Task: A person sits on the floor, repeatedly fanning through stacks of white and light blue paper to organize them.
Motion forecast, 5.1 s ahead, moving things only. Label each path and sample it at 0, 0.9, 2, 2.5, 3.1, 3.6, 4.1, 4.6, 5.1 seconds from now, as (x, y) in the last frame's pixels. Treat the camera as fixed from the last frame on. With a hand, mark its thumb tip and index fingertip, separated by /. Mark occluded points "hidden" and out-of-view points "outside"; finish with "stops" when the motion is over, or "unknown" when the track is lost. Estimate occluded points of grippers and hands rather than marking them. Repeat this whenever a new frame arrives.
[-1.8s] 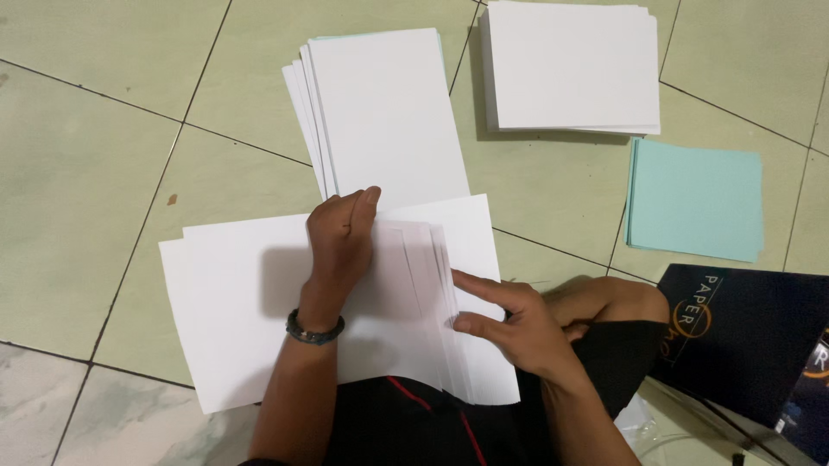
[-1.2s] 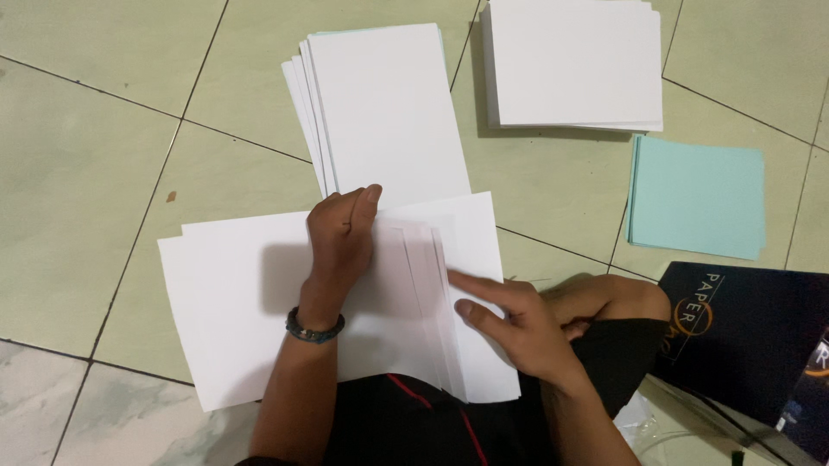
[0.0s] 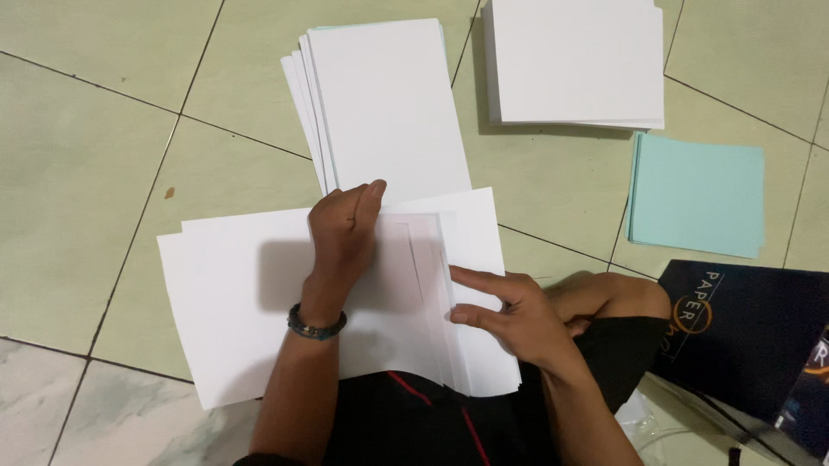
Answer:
thin bundle of white paper: (421, 295) (422, 296) (450, 257) (449, 265) (436, 262) (711, 256) (718, 239) (617, 237) (594, 213)
loose white paper sheets: (278, 306) (280, 306) (309, 304) (304, 308) (329, 333) (347, 313) stops
left hand: (374, 190)/(371, 238) (371, 190)/(370, 239) (390, 184)/(401, 198) (370, 209)/(385, 221) (317, 223)/(349, 219) (381, 244)/(360, 213) (601, 243)/(639, 218) (577, 236)/(566, 223) (525, 229)/(523, 224)
right hand: (463, 321)/(454, 276) (459, 314)/(447, 274) (453, 295)/(499, 219) (433, 402)/(443, 365) (455, 333)/(456, 314) (717, 286)/(740, 283) (686, 256)/(693, 247) (610, 257)/(637, 238) (596, 253)/(605, 222)

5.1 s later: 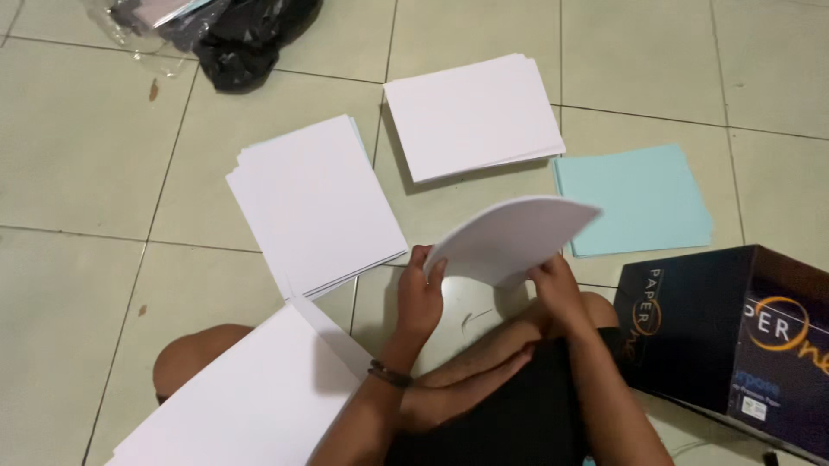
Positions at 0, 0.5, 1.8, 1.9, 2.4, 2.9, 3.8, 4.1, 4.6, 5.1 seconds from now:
thin bundle of white paper: (508, 238) (436, 232) (492, 304) (478, 300) (394, 261) (338, 242) (350, 249) (363, 245) (396, 282) (461, 324)
light blue paper sheet: (632, 198) (636, 196) (595, 180) (574, 188) (564, 198) (557, 198) (556, 198) (557, 198) (558, 177) (526, 301)
left hand: (439, 267)/(439, 263) (387, 283)/(380, 269) (407, 317)/(402, 314) (397, 320)/(393, 309) (360, 298)/(348, 279) (346, 291)/(331, 266) (356, 293)/(342, 271) (360, 294)/(352, 281) (389, 328)/(387, 329) (383, 335)/(381, 288)
right hand: (530, 273)/(532, 243) (566, 234)/(601, 228) (631, 198)/(629, 175) (597, 215)/(599, 211) (498, 262)/(501, 248) (496, 263)/(490, 227) (496, 260)/(489, 244) (491, 260)/(489, 242) (540, 215)/(532, 205) (592, 266)/(578, 270)

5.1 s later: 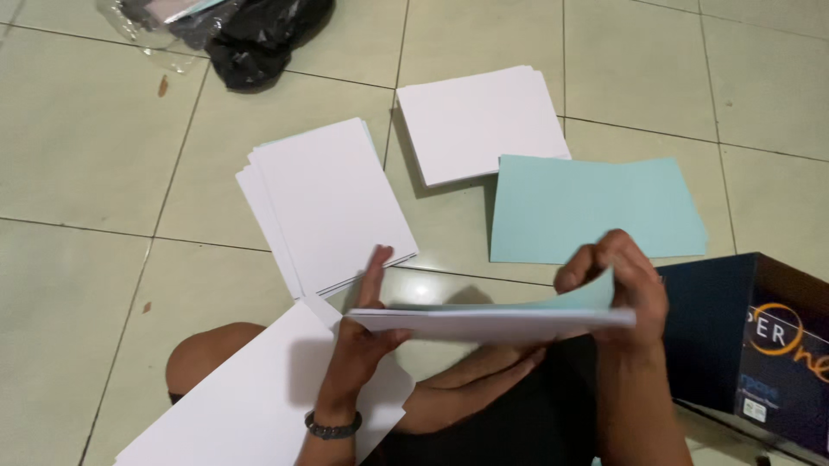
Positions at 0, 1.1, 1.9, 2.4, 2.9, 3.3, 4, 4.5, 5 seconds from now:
thin bundle of white paper: (490, 324) (490, 267) (496, 252) (518, 243) (438, 215) (353, 170) (330, 189) stops
loose white paper sheets: (266, 399) (266, 399) (266, 399) (266, 399) (266, 399) (266, 399) (263, 415) (310, 417) (458, 277)
light blue paper sheet: (551, 302) (505, 248) (507, 232) (523, 218) hidden hidden hidden hidden hidden
left hand: (412, 333)/(408, 288) (438, 299)/(419, 284) (427, 291)/(416, 282) (423, 285)/(424, 275) (388, 282)/(380, 270) (304, 266)/(263, 242) (214, 354)/(229, 331) (317, 353)/(302, 334) (357, 297)/(358, 290)
right hand: (618, 268)/(603, 272) (520, 277)/(532, 256) (502, 277)/(508, 257) (502, 274)/(516, 252) (490, 281)/(491, 264) (412, 231)/(412, 218) (397, 287)/(383, 294) (349, 365)/(346, 348) (540, 272)/(545, 256)

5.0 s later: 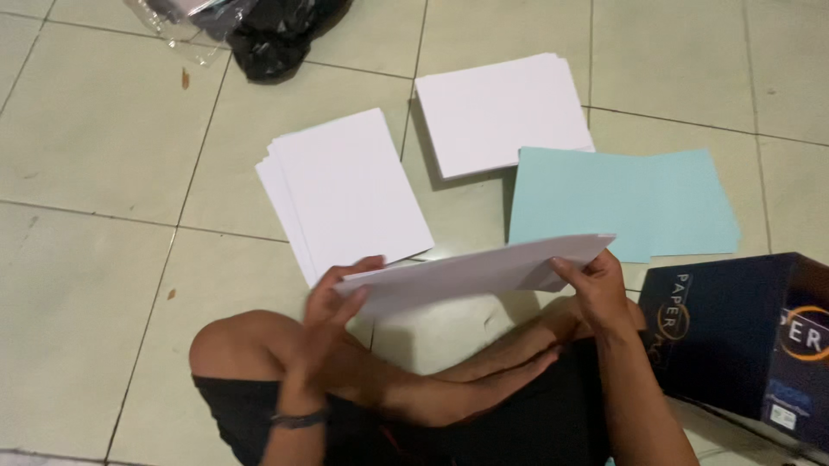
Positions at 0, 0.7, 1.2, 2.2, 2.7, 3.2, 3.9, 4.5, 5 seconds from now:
loose white paper sheets: (473, 274) (468, 244) (423, 212) (504, 107) hidden hidden hidden hidden hidden
light blue paper sheet: (580, 202) (580, 202) (618, 202) (659, 186) (661, 179) (675, 177) (642, 176) stops
thick stack of white paper: (503, 114) (503, 114) (503, 114) (512, 98) (516, 90) (519, 92) (509, 202) (534, 221) (550, 237)
left hand: (370, 293)/(372, 286) (401, 269)/(416, 255) (366, 239)/(351, 239) (525, 188)/(525, 132) (517, 155)/(519, 133) (525, 137)/(521, 119) (499, 258)/(508, 244) (489, 207)/(450, 194) (487, 258)/(451, 211)
right hand: (557, 271)/(563, 255) (570, 240)/(551, 217) (564, 213)/(555, 192) (593, 195)/(587, 176) (588, 190)/(583, 174) (590, 186)/(587, 172) (574, 195)/(567, 196) (590, 212)/(598, 197) (617, 251)/(627, 218)

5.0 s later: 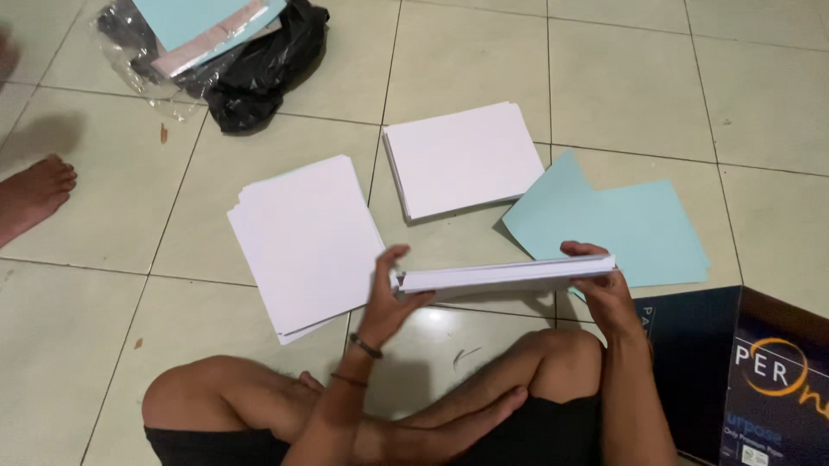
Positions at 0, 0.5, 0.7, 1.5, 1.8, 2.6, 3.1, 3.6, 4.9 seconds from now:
thick stack of white paper: (505, 276) (521, 252) (516, 294) (502, 305) (511, 285) (506, 295) (505, 289) (507, 296) (336, 359)
left hand: (437, 300)/(404, 254) (444, 284)/(441, 283) (435, 314)/(415, 265) (440, 326)/(408, 270) (436, 313)/(430, 302) (447, 324)/(423, 288) (443, 307)/(418, 271) (443, 323)/(418, 293) (243, 413)/(240, 375)
right hand: (570, 288)/(579, 255) (583, 279)/(590, 265) (569, 317)/(586, 264) (554, 327)/(570, 266) (575, 303)/(591, 281) (595, 278)/(594, 256) (571, 311)/(603, 249) (563, 312)/(577, 278) (430, 314)/(420, 294)

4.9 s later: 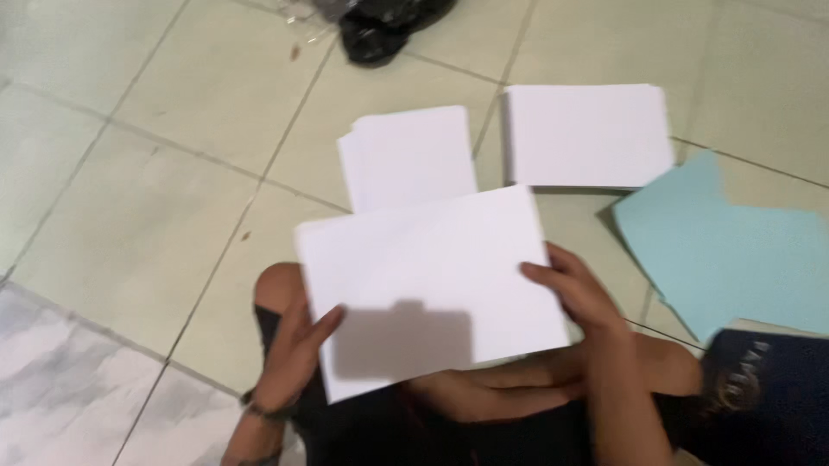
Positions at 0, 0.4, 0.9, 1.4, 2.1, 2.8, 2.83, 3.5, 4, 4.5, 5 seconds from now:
thick stack of white paper: (431, 291) (319, 342) (289, 343) (307, 338) (305, 334) (314, 325) (317, 322) (335, 321) (320, 330) (312, 331) (311, 333)
left hand: (342, 315)/(340, 283) (272, 420)/(262, 394) (262, 413)/(264, 406) (253, 402)/(260, 395) (238, 416)/(238, 395) (237, 394)/(236, 374) (235, 392)/(235, 372) (360, 214)/(346, 242) (316, 215)/(332, 263) (322, 222)/(328, 274) (315, 228)/(329, 269)
right hand: (524, 277)/(515, 257) (444, 331)/(378, 291) (372, 321)/(384, 284) (393, 311)/(406, 302) (412, 317)/(418, 290) (414, 311)/(436, 297) (415, 309)/(437, 294) (431, 294)/(427, 296) (416, 323)/(421, 324) (424, 319)/(425, 296) (414, 327)/(419, 305)

